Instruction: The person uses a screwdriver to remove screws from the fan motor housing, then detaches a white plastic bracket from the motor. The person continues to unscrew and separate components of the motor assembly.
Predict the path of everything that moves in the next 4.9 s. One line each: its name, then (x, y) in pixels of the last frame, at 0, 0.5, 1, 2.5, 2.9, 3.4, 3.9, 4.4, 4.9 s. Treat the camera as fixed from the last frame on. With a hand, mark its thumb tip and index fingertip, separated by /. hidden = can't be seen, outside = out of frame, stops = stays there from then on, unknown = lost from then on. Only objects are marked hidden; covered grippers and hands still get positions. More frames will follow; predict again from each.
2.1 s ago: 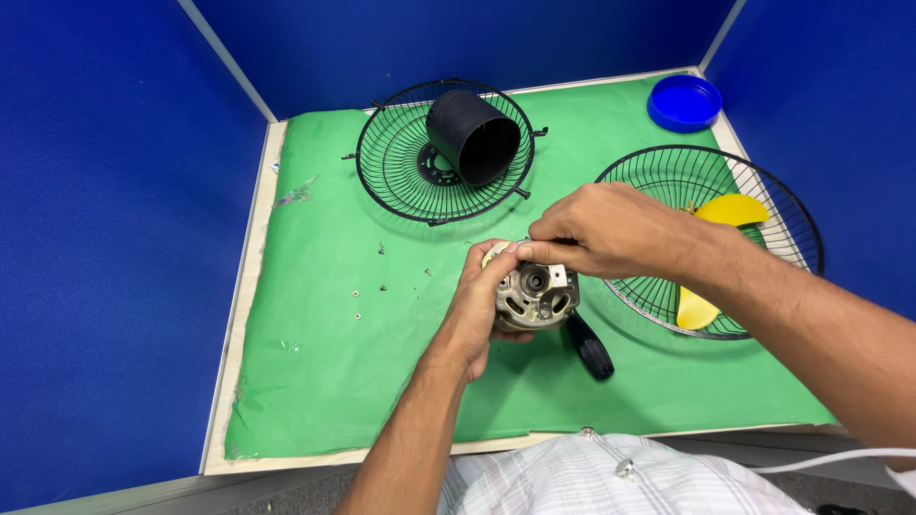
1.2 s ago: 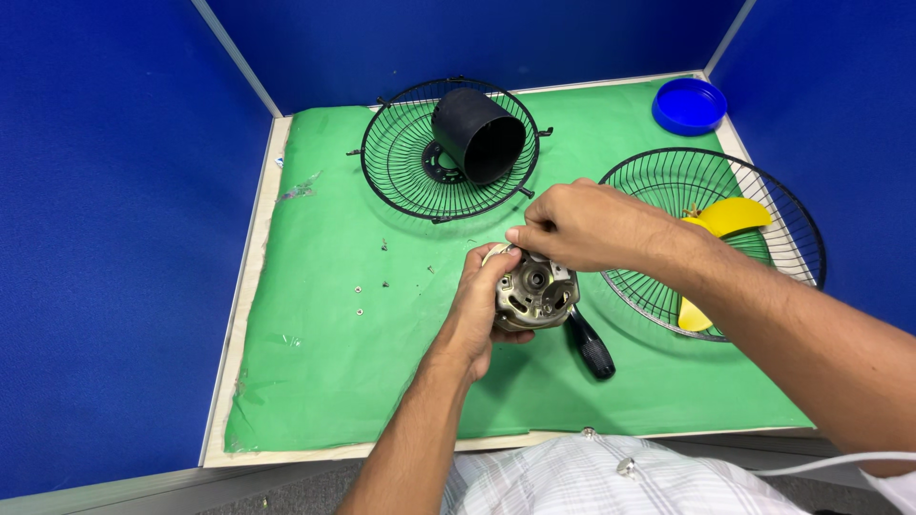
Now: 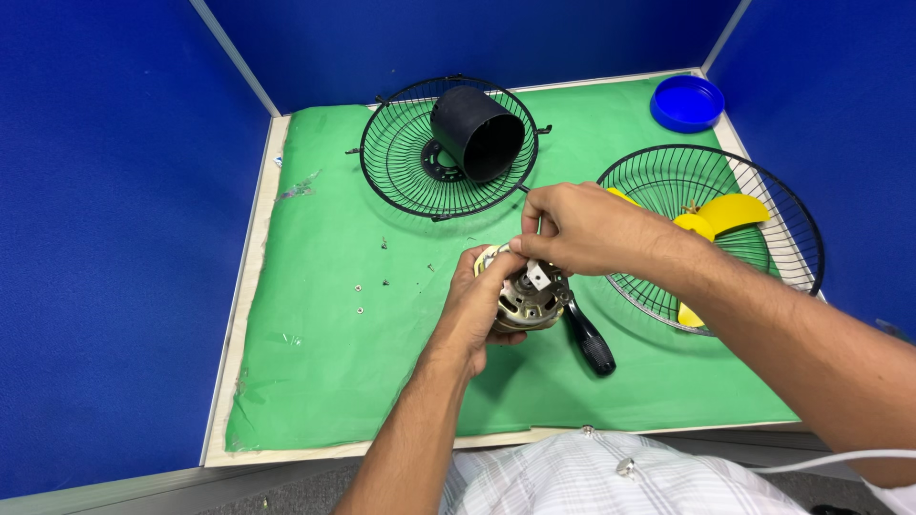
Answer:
metal fan motor: (525, 290) (523, 290) (519, 289) (501, 249) (488, 252) (470, 253) stops
black-handled screwdriver: (580, 322) (580, 322) (580, 322) (580, 322) (580, 322) (577, 327) (638, 205) (600, 217) (598, 220)
white plastic bracket: (535, 273) (551, 273) hidden (535, 219) (510, 226) (493, 228) (497, 222) (501, 225) (499, 230)
left hand: (521, 252)/(508, 252) (523, 253)/(505, 254) (517, 252)/(500, 257) (505, 231)/(467, 222) (478, 236)/(446, 229) (458, 227)/(434, 234) (464, 225)/(433, 229) stops
right hand: (516, 246)/(538, 239) (516, 237)/(551, 250) (511, 246)/(536, 243) (512, 215)/(522, 207) (568, 228)/(576, 228) (557, 312)/(567, 291) (626, 235)/(585, 187) (594, 243)/(559, 209) (601, 240)/(567, 213)

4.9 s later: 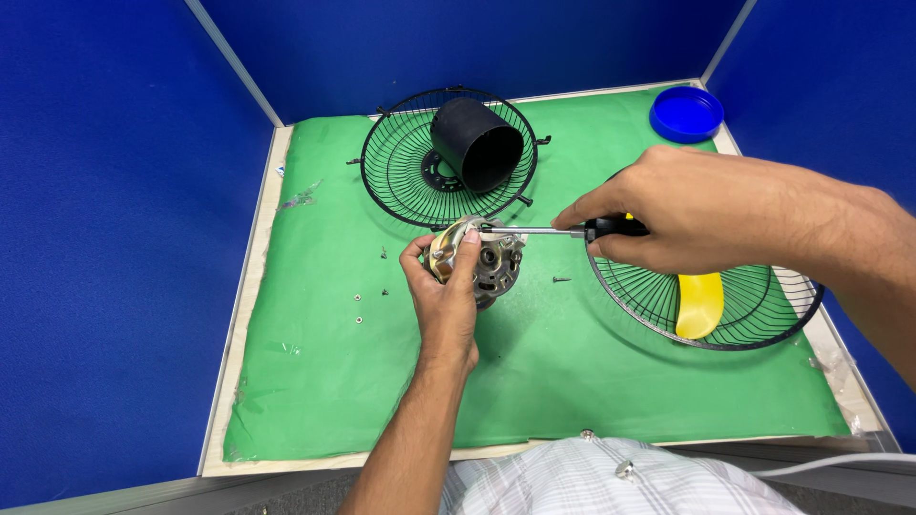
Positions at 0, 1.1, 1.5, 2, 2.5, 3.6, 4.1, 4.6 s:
metal fan motor: (475, 262) (469, 266) (465, 265) (457, 262) (455, 261) (454, 267) stops
black-handled screwdriver: (601, 229) (599, 237) (599, 229) (590, 244) (591, 237) (590, 250) (588, 240) (587, 242)
left hand: (471, 236)/(436, 238) (478, 246)/(433, 242) (477, 248)/(427, 240) (471, 247)/(419, 239) (470, 245)/(414, 237) (469, 254)/(414, 245) stops
right hand: (604, 249)/(569, 221) (606, 278)/(557, 225) (606, 249)/(615, 229) (590, 261)/(599, 232) (586, 244)/(613, 243) (590, 275)/(612, 253) (590, 242)/(597, 232) (597, 261)/(617, 239)

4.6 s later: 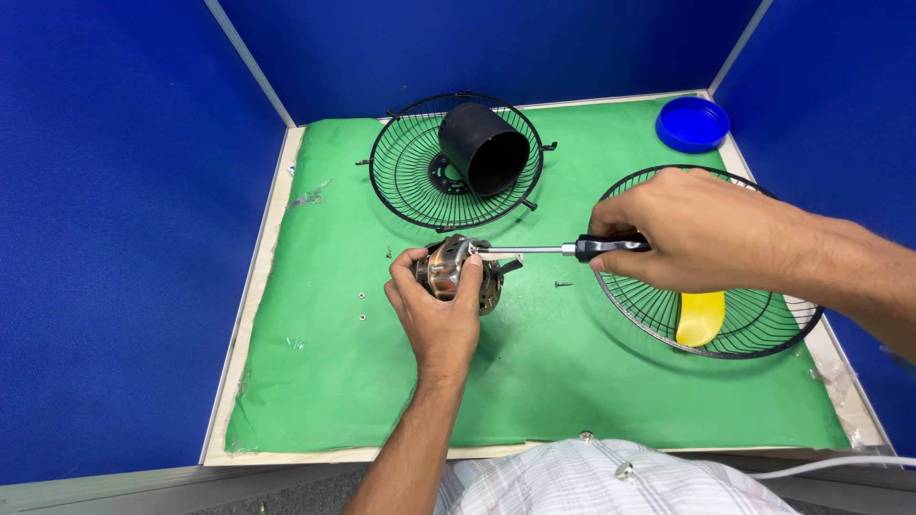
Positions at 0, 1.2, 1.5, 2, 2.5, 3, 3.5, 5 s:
black-handled screwdriver: (591, 249) (586, 231) (584, 236) (585, 231) (584, 228) (583, 241) (584, 230) (591, 240)
right hand: (601, 268)/(621, 247) (587, 248)/(621, 220) (583, 261)/(611, 233) (578, 230)/(613, 235) (592, 255)/(616, 219) (583, 251)/(619, 241) (588, 248)/(609, 226) (584, 243)/(620, 247)

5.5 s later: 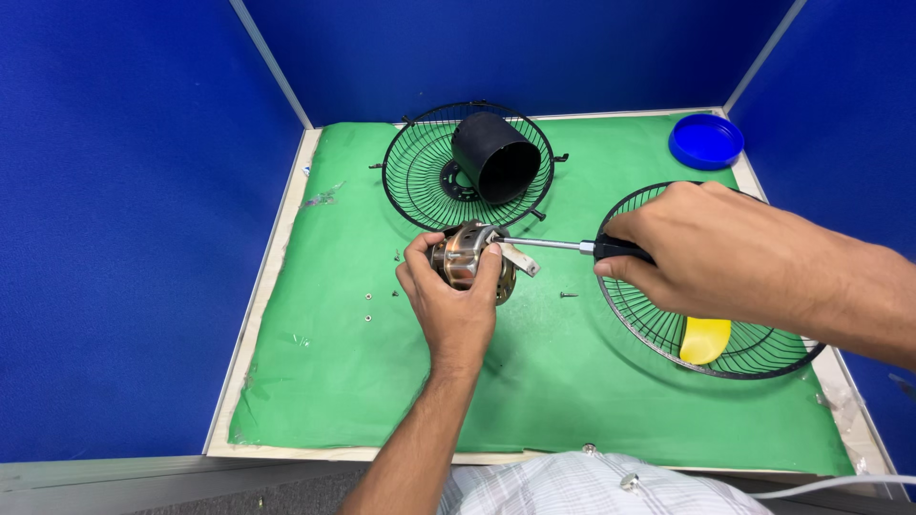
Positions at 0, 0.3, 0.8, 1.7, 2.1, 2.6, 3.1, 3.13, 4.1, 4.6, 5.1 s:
metal fan motor: (474, 260) (473, 258) (474, 257) (495, 247) (497, 249) (499, 250) (509, 248) (509, 248) (510, 255) (488, 259) (486, 262)
black-handled screwdriver: (608, 249) (601, 258) (613, 255) (576, 228) (577, 230) (578, 236) (573, 227) (573, 227) (583, 232) (622, 224) (611, 231)
white plastic bracket: (518, 259) (520, 250) (520, 248) (529, 231) (532, 232) (528, 238) (532, 232) (532, 233) (531, 242) (515, 247) (513, 249)
left hand: (496, 250)/(439, 233) (496, 248)/(438, 230) (494, 246)/(439, 230) (496, 226)/(455, 221) (507, 227)/(459, 224) (498, 229)/(458, 228) (514, 230)/(466, 228) (513, 230)/(466, 228) (510, 230)/(473, 226) (490, 234)/(451, 233) (491, 238)/(449, 236)
right hand: (606, 269)/(633, 250) (593, 253)/(632, 274) (592, 280)/(615, 255) (538, 256)/(555, 251) (536, 258)/(554, 258) (531, 262)/(541, 252) (535, 246)/(538, 251) (535, 245)/(539, 251) (545, 248)/(555, 241) (632, 251)/(613, 210) (618, 256)/(598, 220)

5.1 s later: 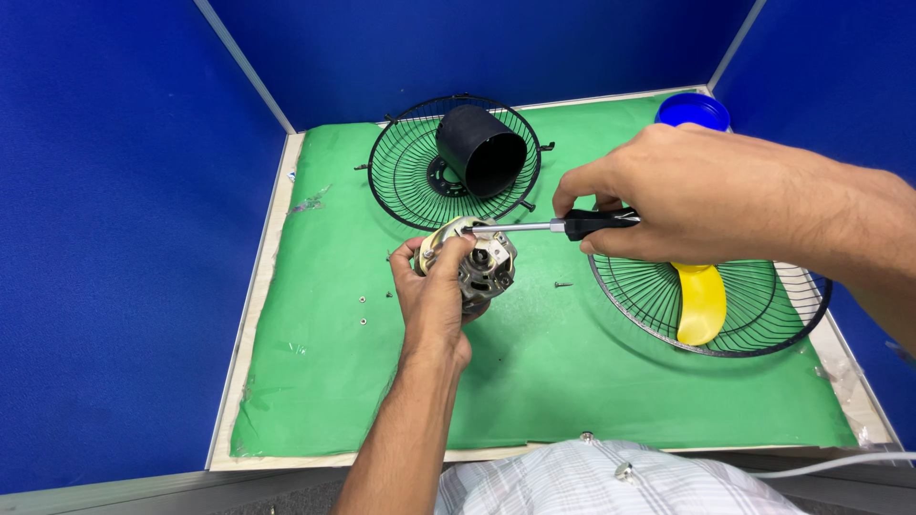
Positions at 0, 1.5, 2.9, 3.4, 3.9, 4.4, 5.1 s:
metal fan motor: (467, 263) (454, 262) (439, 269) (435, 268) (450, 275) (454, 281) (462, 280)
black-handled screwdriver: (582, 225) (576, 230) (562, 229) (556, 227) (568, 225) (576, 236) (586, 238)
white plastic bracket: (492, 249) (490, 251) (476, 260) (474, 262) (485, 266) (490, 274) (498, 274)
left hand: (469, 240)/(428, 240) (467, 241)/(417, 242) (451, 249)/(400, 251) (449, 248)/(396, 249) (460, 257)/(413, 257) (469, 261)/(419, 263) (476, 262)/(426, 260)
right hand: (590, 249)/(570, 214) (579, 245)/(567, 219) (580, 265)/(578, 203) (568, 233)/(584, 200) (587, 226)/(586, 206) (610, 258)/(602, 215) (604, 275)/(608, 217)

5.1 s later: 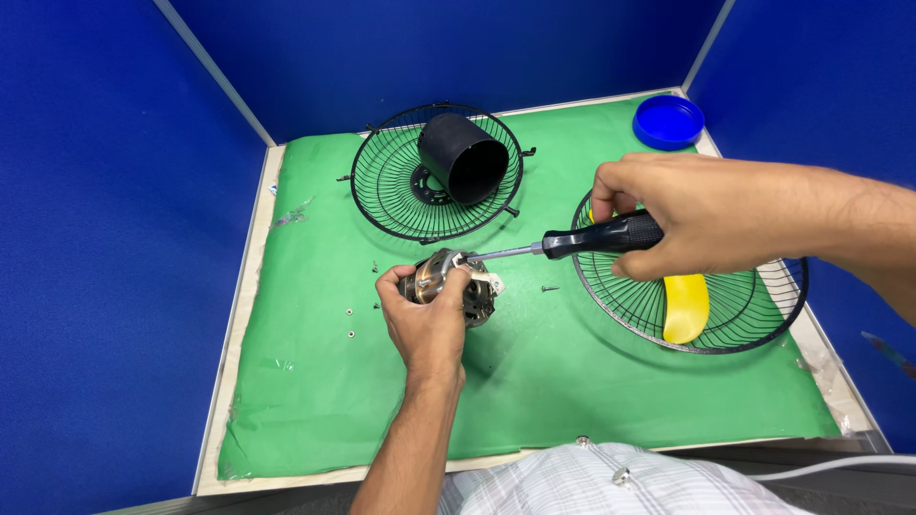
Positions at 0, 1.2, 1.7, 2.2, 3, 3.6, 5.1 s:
metal fan motor: (451, 286) (445, 277) (444, 277) (441, 276) (443, 275) (442, 271) (435, 267)
black-handled screwdriver: (571, 242) (567, 222) (562, 223) (562, 224) (562, 217) (570, 212) (571, 205)
white plastic bracket: (487, 279) (481, 269) (478, 268) (475, 264) (477, 264) (480, 262) (477, 254)
left hand: (465, 268)/(415, 268) (458, 260)/(407, 262) (455, 257)/(406, 262) (452, 256)/(402, 261) (454, 257)/(406, 259) (455, 252)/(405, 254) (450, 250)/(397, 248)
right hand: (590, 278)/(592, 221) (591, 212)/(608, 182) (609, 206)/(627, 201) (612, 237)/(626, 198) (588, 186)/(619, 173) (611, 191)/(634, 181) (603, 217)/(610, 168)

